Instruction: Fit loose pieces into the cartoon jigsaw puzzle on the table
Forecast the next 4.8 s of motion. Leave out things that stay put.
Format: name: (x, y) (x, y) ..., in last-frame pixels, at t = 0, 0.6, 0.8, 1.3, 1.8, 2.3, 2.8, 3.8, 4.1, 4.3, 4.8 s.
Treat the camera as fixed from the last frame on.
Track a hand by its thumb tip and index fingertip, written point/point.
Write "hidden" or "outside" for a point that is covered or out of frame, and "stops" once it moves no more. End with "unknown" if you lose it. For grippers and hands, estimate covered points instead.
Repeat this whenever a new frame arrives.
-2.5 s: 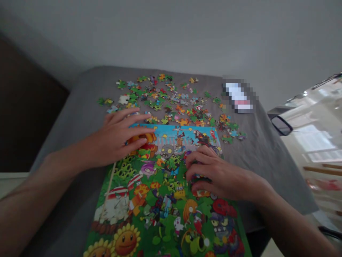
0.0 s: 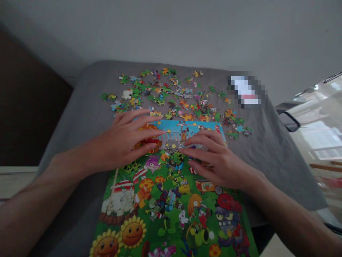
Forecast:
dark red and purple puzzle piece: hidden hidden hidden hidden hidden hidden hidden (198, 179) (210, 206) (210, 206) (236, 212)
left hand: (155, 144)/(164, 136) (164, 175)/(178, 146) (163, 174)/(176, 144) (163, 169)/(175, 142) (162, 165)/(176, 142) (158, 155)/(160, 149) (163, 167)/(163, 160) (157, 144)/(163, 143) (160, 148)/(166, 145) (161, 151)/(168, 146) (163, 153)/(170, 148)
right hand: (191, 161)/(177, 154) (188, 167)/(178, 160) (188, 167)/(178, 152) (188, 158)/(184, 149) (203, 161)/(196, 149) (201, 162)/(200, 157) (202, 165)/(195, 155) (200, 184)/(197, 179) (214, 184)/(214, 190) (220, 209)/(207, 194) (246, 220)/(233, 215)

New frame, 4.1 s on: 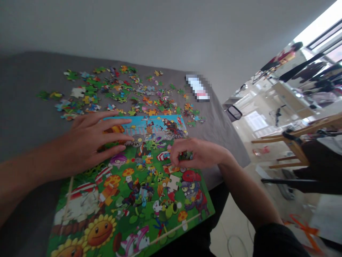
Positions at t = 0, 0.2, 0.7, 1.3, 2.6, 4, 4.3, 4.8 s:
dark red and purple puzzle piece: (174, 182) (174, 182) (194, 181) (198, 188) (201, 195) (202, 200) stops
white and pink puzzle piece: hidden hidden hidden hidden hidden (155, 235) (152, 234) (146, 238)
left hand: (125, 145)/(133, 142) (126, 147)/(135, 143) (127, 149)/(137, 144) (128, 151)/(138, 147) (132, 149)/(141, 150) (151, 204)/(165, 172) (152, 228)/(171, 191) (147, 230)/(169, 193)
right hand: (177, 165)/(177, 170) (182, 183)/(172, 175) (202, 185)/(191, 185) (209, 203)/(197, 193) (211, 205)/(200, 200) (168, 231)/(164, 233) (162, 232)/(157, 234) (157, 240)/(152, 231)

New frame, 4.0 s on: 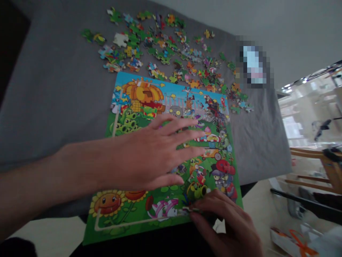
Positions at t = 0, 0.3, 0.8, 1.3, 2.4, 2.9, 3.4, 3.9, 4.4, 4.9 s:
white and pink puzzle piece: (188, 209) (183, 206) (175, 208) (166, 210) stops
red and green puzzle piece: hidden hidden hidden (200, 179) (200, 179) (200, 180) (216, 191) (233, 168) (236, 165) (224, 153)
left hand: (183, 179)/(203, 152) (177, 199)/(202, 172) (172, 199)/(201, 174) (183, 186)/(199, 163) (183, 152)/(191, 145) (179, 152)/(188, 144) (199, 178)/(208, 170) (196, 169)/(201, 163) (193, 160)/(193, 160) (185, 161)/(192, 160)
right hand: (198, 210)/(195, 210) (191, 208)/(186, 208) (184, 212)/(179, 202) (175, 223)/(171, 205) (214, 186)/(209, 168) (196, 185)/(194, 171) (213, 192)/(217, 194) (237, 172)/(237, 171) (240, 167)/(237, 153) (230, 156)/(221, 146)

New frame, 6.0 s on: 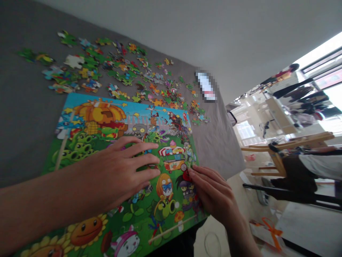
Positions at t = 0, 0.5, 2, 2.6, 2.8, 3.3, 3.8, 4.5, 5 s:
red and green puzzle piece: (189, 168) hidden (193, 168) (189, 151) (188, 156) (189, 156) (189, 157) (191, 162) hidden
left hand: (151, 179)/(158, 179) (152, 180)/(158, 177) (147, 182)/(159, 175) (150, 178)/(160, 176) (147, 179)/(158, 176) (144, 181)/(157, 176) (145, 178)/(156, 174) (137, 146)/(155, 140) (138, 144)/(148, 144)
right hand: (197, 185)/(189, 174) (191, 196)/(183, 176) (197, 171)/(194, 169) (189, 154)/(186, 149) (192, 158)/(188, 153) (194, 160)/(184, 150) (196, 170)/(187, 158) (200, 179)/(193, 167) (156, 171)/(152, 151)

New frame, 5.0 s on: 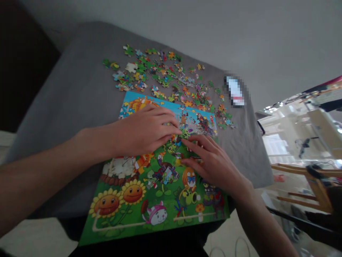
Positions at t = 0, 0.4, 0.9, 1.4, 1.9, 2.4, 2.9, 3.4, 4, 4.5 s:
green puzzle piece: (180, 141) (177, 195) (127, 220) (127, 224) (138, 226) (138, 226) (138, 226) (138, 226) hidden hidden
gray-blue multicolored puzzle piece: (168, 174) (168, 174) (168, 174) (168, 174) (168, 174) (168, 174) (168, 174) (178, 176) (205, 144) (207, 130)
left hand: (174, 135)/(180, 137) (173, 140)/(180, 140) (174, 141)/(181, 141) (174, 142)/(181, 141) (173, 141)/(180, 142) (169, 130)/(180, 130) (163, 153)/(183, 126) (157, 162)/(189, 132) (174, 157)/(193, 136) (173, 137)/(194, 129)
right hand: (184, 161)/(181, 144) (185, 191)/(175, 196) (142, 216)/(128, 232) (143, 215)/(135, 231) (158, 246)/(149, 225) (201, 144)/(189, 142) (174, 182)/(167, 166) (181, 174)/(182, 179) (205, 140)/(203, 141) (213, 133)/(204, 133)

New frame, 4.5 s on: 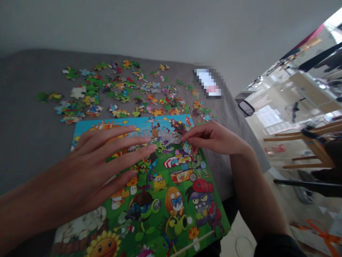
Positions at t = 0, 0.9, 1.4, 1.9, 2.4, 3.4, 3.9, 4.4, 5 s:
gray-blue multicolored puzzle piece: (181, 140) (195, 132) (194, 126) (194, 124) (190, 126) (191, 123) (190, 127) stops
left hand: (135, 168)/(156, 152) (130, 163)/(151, 153) (128, 165)/(150, 158) (128, 163)/(150, 159) (129, 163)/(151, 159) (129, 164)/(150, 159) (136, 170)/(152, 161) (130, 165)/(152, 160) (129, 167)/(151, 160)
right hand: (188, 142)/(180, 144) (195, 130)/(192, 128) (195, 126)/(195, 125) (196, 121)/(191, 121) (189, 122)/(185, 124) (187, 130)/(187, 113) (186, 135)/(184, 124) (187, 135)/(190, 126) (185, 136)/(182, 122)

